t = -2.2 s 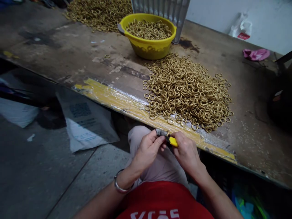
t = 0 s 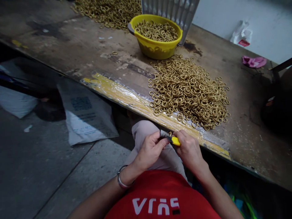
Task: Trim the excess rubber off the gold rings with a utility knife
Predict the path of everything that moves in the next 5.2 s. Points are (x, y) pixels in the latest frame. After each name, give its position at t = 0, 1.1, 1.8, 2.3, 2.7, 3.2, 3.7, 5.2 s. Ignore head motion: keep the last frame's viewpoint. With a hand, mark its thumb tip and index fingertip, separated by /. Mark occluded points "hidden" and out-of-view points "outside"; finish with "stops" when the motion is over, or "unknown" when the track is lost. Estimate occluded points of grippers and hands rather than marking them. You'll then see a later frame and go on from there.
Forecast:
yellow utility knife: (175, 141) (182, 133) (178, 142) (181, 118) (186, 118) (182, 130) (177, 142) (179, 144)
gold ring: (170, 134) (170, 133) (171, 137) (177, 146) hidden hidden hidden hidden
gold ring: hidden hidden hidden hidden (174, 120) (168, 133) (170, 135) (169, 139)
left hand: (169, 139)/(168, 144) (169, 130)/(167, 134) (171, 143)/(169, 145) (175, 150)/(172, 152) (170, 139)/(169, 138) (167, 138)/(169, 140) (169, 139)/(168, 141) (171, 142)/(167, 145)
right hand: (176, 138)/(172, 139) (175, 133)/(174, 137) (182, 143)/(174, 141) (184, 121)/(181, 118) (175, 118)/(179, 125) (172, 131)/(175, 140) (180, 143)/(176, 141) (178, 142)/(172, 141)

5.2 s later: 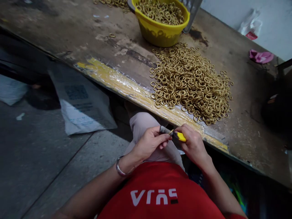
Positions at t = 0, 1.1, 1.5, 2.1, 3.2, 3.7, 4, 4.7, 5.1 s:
yellow utility knife: (181, 137) (181, 111) (187, 116) (177, 135) (167, 116) (170, 111) (173, 121) (174, 138) (172, 138)
gold ring: hidden hidden (173, 120) (167, 128) hidden hidden hidden hidden hidden
gold ring: hidden hidden hidden hidden hidden (159, 116) (164, 129) (168, 130) (167, 131)
left hand: (173, 135)/(169, 137) (178, 149)/(176, 142) (171, 130)/(168, 127) (167, 132)/(166, 134) (174, 147)/(174, 147) (154, 127)/(154, 123) (159, 132)/(163, 131) (168, 134)/(167, 135) (167, 136)/(167, 136)
right hand: (179, 135)/(174, 134) (187, 113)/(184, 113) (176, 117)/(178, 122) (174, 134)/(172, 136) (170, 116)/(165, 113) (162, 115)/(164, 120) (163, 125)/(167, 129) (177, 140)/(172, 139) (175, 135)/(174, 137)

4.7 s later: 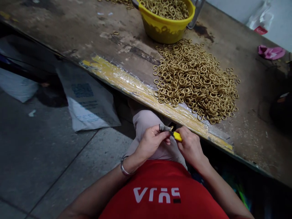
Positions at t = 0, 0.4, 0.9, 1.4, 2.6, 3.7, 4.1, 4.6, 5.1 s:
yellow utility knife: (177, 136) (175, 136) (186, 117) (176, 103) (179, 134) (189, 129) (184, 136) (186, 137) (180, 142)
gold ring: (172, 128) (171, 129) (179, 144) hidden hidden hidden hidden hidden hidden
linked gold rings: hidden hidden hidden hidden (172, 128) (172, 135) (170, 134) (170, 134) (170, 132)
left hand: (171, 132)/(170, 134) (170, 134)/(170, 134) (176, 147)/(172, 151) (178, 139)/(172, 139) (172, 133)/(170, 135) (171, 142)/(169, 137) (171, 136)/(170, 137) (169, 134)/(168, 137) (172, 138)/(169, 139)
right hand: (180, 138)/(175, 137) (178, 133)/(177, 136) (191, 121)/(188, 120) (179, 104)/(177, 103) (179, 131)/(174, 128) (174, 132)/(171, 128) (173, 136)/(171, 132) (174, 134)/(171, 135) (177, 137)/(174, 137)

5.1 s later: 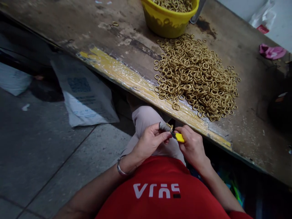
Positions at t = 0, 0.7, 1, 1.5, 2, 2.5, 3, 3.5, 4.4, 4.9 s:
yellow utility knife: (180, 137) (170, 126) (181, 125) (186, 126) (182, 130) (185, 134) (177, 137) (173, 117) (190, 124) (189, 132)
linked gold rings: (171, 127) (161, 126) (166, 137) (166, 128) (166, 126) (168, 130) (169, 128) (173, 144) (171, 131) (169, 132)
left hand: (172, 133)/(170, 134) (166, 138)/(165, 142) (168, 142)/(167, 143) (166, 130)/(168, 131) (165, 127)/(163, 129) (169, 135)/(168, 135) (170, 136)/(169, 137) (169, 146)/(169, 151) (167, 136)/(165, 127) (171, 136)/(170, 133)
right hand: (177, 133)/(174, 133) (178, 124)/(175, 124) (170, 125)/(169, 130) (172, 127)/(169, 123) (170, 128)/(168, 129) (174, 130)/(170, 129) (179, 134)/(174, 132) (180, 121)/(176, 121) (178, 127)/(177, 127) (173, 133)/(173, 131)

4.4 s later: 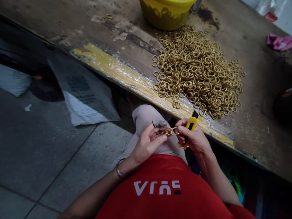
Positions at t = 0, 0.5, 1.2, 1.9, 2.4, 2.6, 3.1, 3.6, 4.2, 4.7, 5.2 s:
yellow utility knife: (191, 124) (190, 133) (185, 141) (183, 121) (181, 109) (187, 108) (191, 120) (186, 127) (178, 135) (177, 133) (188, 112)
linked gold rings: (171, 131) (169, 132) (171, 134) (183, 152) hidden hidden hidden hidden hidden hidden hidden
linked gold rings: (176, 105) (176, 105) (176, 105) (176, 105) (176, 105) (178, 106) (173, 124) (174, 133) (170, 126) (170, 127) (174, 142)
left hand: (167, 137)/(165, 126) (171, 137)/(171, 133) (171, 136)/(170, 137) (179, 152)/(179, 154) (178, 140)/(176, 137) (172, 129)/(172, 128) (176, 134)/(169, 124) (172, 137)/(172, 136) (169, 130)/(169, 131) (168, 132)/(169, 133) (169, 142)/(168, 144)
right hand: (178, 127)/(177, 126) (173, 133)/(174, 132) (180, 136)/(173, 134) (190, 126)/(185, 125) (183, 110)/(180, 109) (184, 108)/(181, 109) (177, 122)/(178, 128) (175, 128)/(180, 133) (178, 134)/(175, 135) (178, 129)/(177, 133) (193, 118)/(188, 118)

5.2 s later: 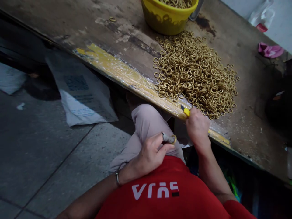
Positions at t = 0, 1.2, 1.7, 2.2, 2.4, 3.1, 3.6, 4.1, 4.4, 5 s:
yellow utility knife: (187, 112) (188, 129) (187, 132) (178, 135) (175, 133) (185, 103) (184, 123) (179, 133) (175, 134) (191, 119)
linked gold rings: (173, 139) (170, 133) (170, 134) (171, 129) (169, 128) hidden hidden hidden hidden hidden
linked gold rings: hidden (175, 98) (175, 98) (175, 98) (175, 98) (173, 100) (168, 122) (168, 129) (169, 126) (171, 129)
left hand: (169, 139)/(168, 142) (170, 131)/(168, 131) (171, 134)/(170, 136) (171, 135)/(171, 136) (168, 134)/(169, 135) (173, 133)/(173, 128) (168, 126)/(166, 127) (171, 131)/(168, 132) (169, 133)/(168, 130) (171, 139)/(171, 141)
right hand: (191, 117)/(186, 117) (172, 129)/(171, 130) (174, 131)/(171, 131) (180, 132)/(174, 130) (177, 129)/(174, 129) (177, 102)/(176, 106) (172, 121)/(172, 123) (176, 131)/(170, 130) (179, 132)/(172, 129) (184, 118)/(182, 122)

